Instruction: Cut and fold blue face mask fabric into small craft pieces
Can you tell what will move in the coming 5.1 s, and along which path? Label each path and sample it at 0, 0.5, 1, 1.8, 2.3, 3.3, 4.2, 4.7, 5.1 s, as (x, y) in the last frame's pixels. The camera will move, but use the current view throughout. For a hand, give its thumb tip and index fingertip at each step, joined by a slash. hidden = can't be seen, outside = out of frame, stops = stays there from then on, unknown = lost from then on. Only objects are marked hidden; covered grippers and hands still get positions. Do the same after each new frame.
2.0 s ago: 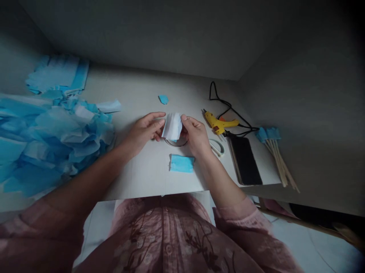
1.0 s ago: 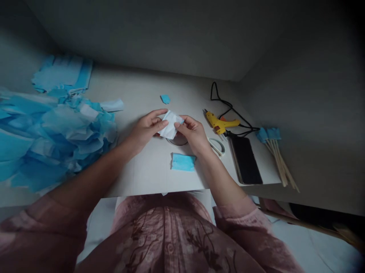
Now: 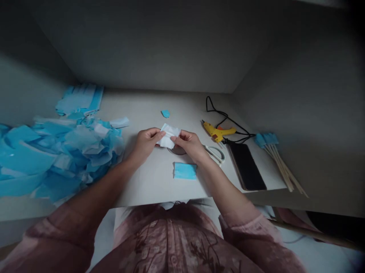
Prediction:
blue and white mask fabric piece: (168, 136) (171, 134) (167, 135) (167, 136) (169, 132) (167, 130) (171, 131) (173, 142) (174, 140)
left hand: (169, 133)/(163, 139) (168, 132)/(169, 137) (170, 136)/(169, 140) (175, 141)/(172, 144) (170, 136)/(166, 138) (168, 132)/(165, 141) (169, 134)/(168, 140) (173, 140)/(168, 148) (172, 140)/(168, 148)
right hand: (170, 137)/(176, 143) (173, 134)/(178, 140) (182, 135)/(177, 122) (174, 137)/(177, 140) (171, 139)/(173, 121) (170, 139)/(170, 141) (171, 137)/(172, 134) (173, 136)/(175, 135) (177, 132)/(172, 130)

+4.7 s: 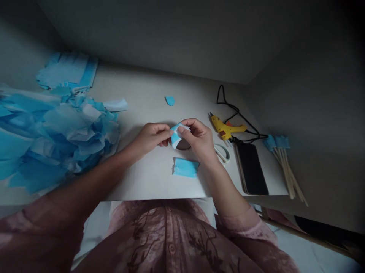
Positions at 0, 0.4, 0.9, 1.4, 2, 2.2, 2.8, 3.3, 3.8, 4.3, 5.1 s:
blue and white mask fabric piece: (177, 135) (178, 133) (176, 137) (176, 136) (174, 136) (174, 132) (178, 128) (178, 131) (175, 125) stops
left hand: (177, 132)/(170, 141) (176, 132)/(170, 141) (175, 133)/(171, 141) (177, 130)/(171, 140) (173, 130)/(171, 134) (173, 129)/(172, 132) (175, 129)/(173, 132) (177, 132)/(171, 138) (176, 129)/(170, 136) stops
right hand: (178, 128)/(179, 127) (183, 123)/(176, 121) (179, 129)/(179, 129) (183, 131)/(176, 133) (181, 129)/(173, 128) (187, 119)/(176, 122) (175, 126)/(179, 133) (176, 128)/(178, 133) (174, 131)/(173, 130) (185, 122)/(181, 121) (176, 133)/(179, 135)

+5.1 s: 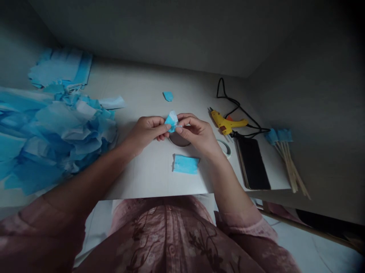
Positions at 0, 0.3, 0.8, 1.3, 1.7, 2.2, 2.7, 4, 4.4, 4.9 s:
blue and white mask fabric piece: (172, 121) (172, 123) (173, 123) (172, 125) (172, 126) (173, 126) (170, 126) (172, 132) (173, 130) (171, 128)
left hand: (173, 127)/(167, 133) (172, 127)/(165, 133) (174, 129)/(172, 126) (172, 125)/(169, 124) (172, 126)/(169, 123) (172, 127)/(170, 124) (175, 131)/(172, 121) (174, 133)/(170, 136) (175, 132)/(174, 131) (173, 128)/(173, 130)
right hand: (175, 129)/(178, 131) (175, 128)/(180, 127) (175, 129)/(173, 116) (173, 129)/(170, 120) (171, 129)/(170, 125) (171, 130)/(173, 130) (170, 131)/(172, 128) (181, 128)/(170, 129) (183, 127)/(170, 128) (178, 122)/(173, 116)

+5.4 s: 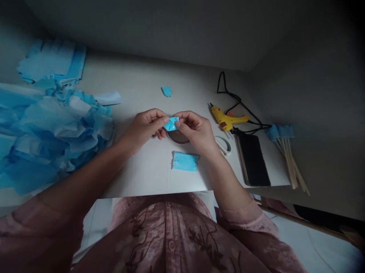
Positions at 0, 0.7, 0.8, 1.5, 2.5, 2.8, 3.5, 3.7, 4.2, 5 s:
left hand: (171, 120)/(168, 124) (168, 111)/(166, 123) (167, 109)/(167, 124) (174, 118)/(169, 129) (175, 129)/(170, 133) (174, 125)/(168, 127) (173, 124)/(169, 125) (172, 123)/(168, 125) (172, 121)/(169, 125) (170, 123)/(165, 125)
right hand: (173, 121)/(173, 119) (174, 123)/(174, 121) (176, 120)/(175, 118) (175, 121)/(174, 119) (172, 122)/(173, 122) (178, 123)/(168, 121) (182, 117)/(172, 109) (180, 115)/(173, 118) (174, 120)/(178, 126) (200, 137)/(196, 140)

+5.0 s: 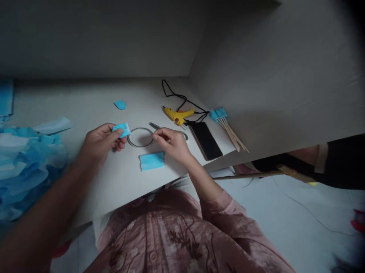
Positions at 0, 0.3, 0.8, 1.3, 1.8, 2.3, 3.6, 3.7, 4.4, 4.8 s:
blue and white mask fabric piece: (121, 130) (123, 130) (120, 129) (133, 138) (126, 134) (138, 143) (125, 132) (122, 131) (129, 136) (130, 137)
white-handled scissors: (161, 129) (161, 129) (161, 129) (161, 129) (161, 129) (161, 129) (170, 127) (166, 128) (147, 132) (150, 134)
thin roll of white tape: (140, 137) (140, 137) (140, 137) (140, 137) (140, 137) (140, 136) (128, 120) (125, 119) (133, 125) (132, 126)
left hand: (125, 131)/(122, 134) (126, 131)/(123, 135) (124, 129)/(122, 133) (137, 139)/(133, 141) (130, 134)/(129, 138) (137, 143)/(137, 145) (125, 133)/(123, 134) (124, 132)/(122, 133) (130, 138)/(127, 139) (130, 138)/(129, 138)
right hand: (154, 135)/(153, 139) (167, 138)/(166, 141) (160, 141)/(155, 140) (168, 135)/(163, 135) (169, 135)/(164, 134) (155, 139)/(156, 139) (168, 139)/(171, 122) (166, 142)/(168, 122) (148, 146)/(149, 126) (149, 146)/(150, 129)

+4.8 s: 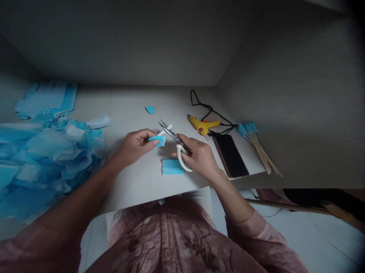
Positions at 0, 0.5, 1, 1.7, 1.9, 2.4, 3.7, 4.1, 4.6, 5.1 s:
blue and white mask fabric piece: (158, 141) (159, 144) (157, 140) (157, 138) (157, 140) (157, 141) (159, 139) (160, 138) (155, 133) (157, 153)
white-handled scissors: (177, 141) (192, 141) (187, 145) stops
thin roll of white tape: (163, 132) (161, 133) (158, 139) stops
left hand: (159, 142)/(157, 142) (158, 145)/(157, 147) (157, 140)/(156, 142) (158, 139)/(154, 141) (159, 140)/(155, 143) (160, 142)/(156, 144) (163, 142)/(160, 145) (162, 143)/(158, 144) (155, 135)/(153, 138) (156, 150)/(154, 154)
right hand: (173, 152)/(175, 136) (197, 150)/(195, 138) (189, 136)/(187, 140) (185, 134)/(185, 134) (188, 131)/(187, 132) (188, 131)/(185, 132) (165, 140)/(169, 139) (165, 142)/(167, 131) (194, 143)/(192, 138) (193, 153)/(193, 145)

